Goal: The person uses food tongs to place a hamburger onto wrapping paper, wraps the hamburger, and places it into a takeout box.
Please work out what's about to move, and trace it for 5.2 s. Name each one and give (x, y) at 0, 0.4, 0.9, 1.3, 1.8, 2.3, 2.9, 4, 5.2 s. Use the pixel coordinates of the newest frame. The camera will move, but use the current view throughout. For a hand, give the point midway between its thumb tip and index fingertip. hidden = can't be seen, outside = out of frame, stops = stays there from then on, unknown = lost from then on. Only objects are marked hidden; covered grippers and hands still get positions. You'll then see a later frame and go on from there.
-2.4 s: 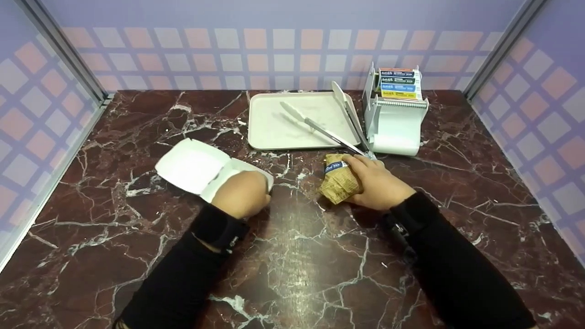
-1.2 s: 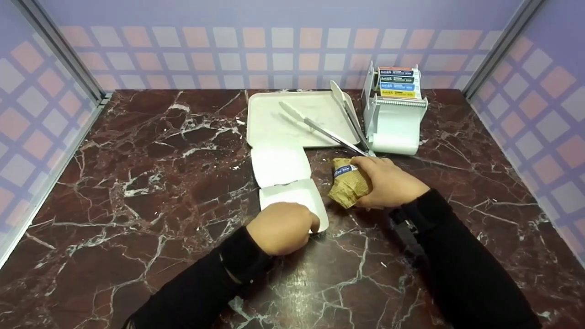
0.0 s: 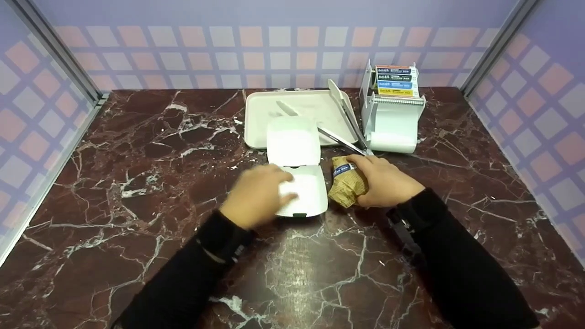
hamburger wrapped in brown paper: (348, 182) (348, 181) (348, 181) (348, 180) (347, 177) (344, 172) (311, 185) (304, 191) (308, 190)
left hand: (293, 187) (270, 181) (272, 187) (271, 183) (273, 178) (277, 177) (286, 180) (289, 181) (298, 182)
right hand: (350, 175) (349, 174) (349, 174) (349, 174) (349, 172) (345, 167) (312, 180) (304, 185) (315, 183)

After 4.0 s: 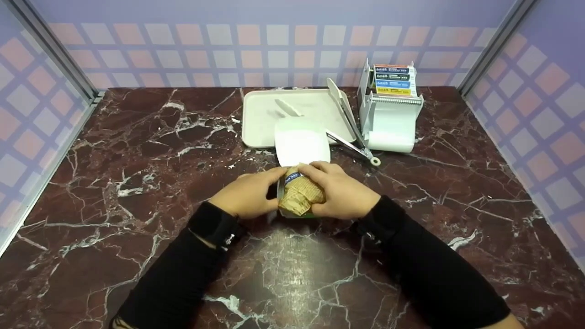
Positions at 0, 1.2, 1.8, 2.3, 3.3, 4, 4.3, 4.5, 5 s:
left hand: (287, 180) (296, 181) (295, 181) (299, 182) (302, 185) (303, 184) (301, 180) (294, 183) (282, 183)
right hand: (302, 184) (313, 183) (306, 182) (306, 183) (324, 147) (328, 141) (326, 140) (322, 143) (316, 154)

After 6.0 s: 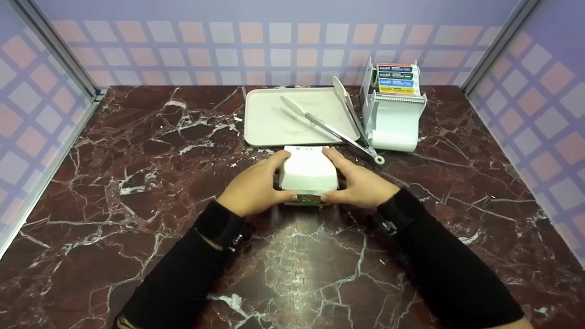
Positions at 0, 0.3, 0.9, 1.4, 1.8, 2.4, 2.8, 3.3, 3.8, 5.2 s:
left hand: (291, 172) (292, 177) (286, 159) (307, 166) (303, 172) (295, 170) (294, 171) (295, 178) (296, 178) (299, 182)
right hand: (321, 169) (319, 170) (317, 169) (308, 171) (323, 161) (321, 167) (318, 167) (314, 174) stops

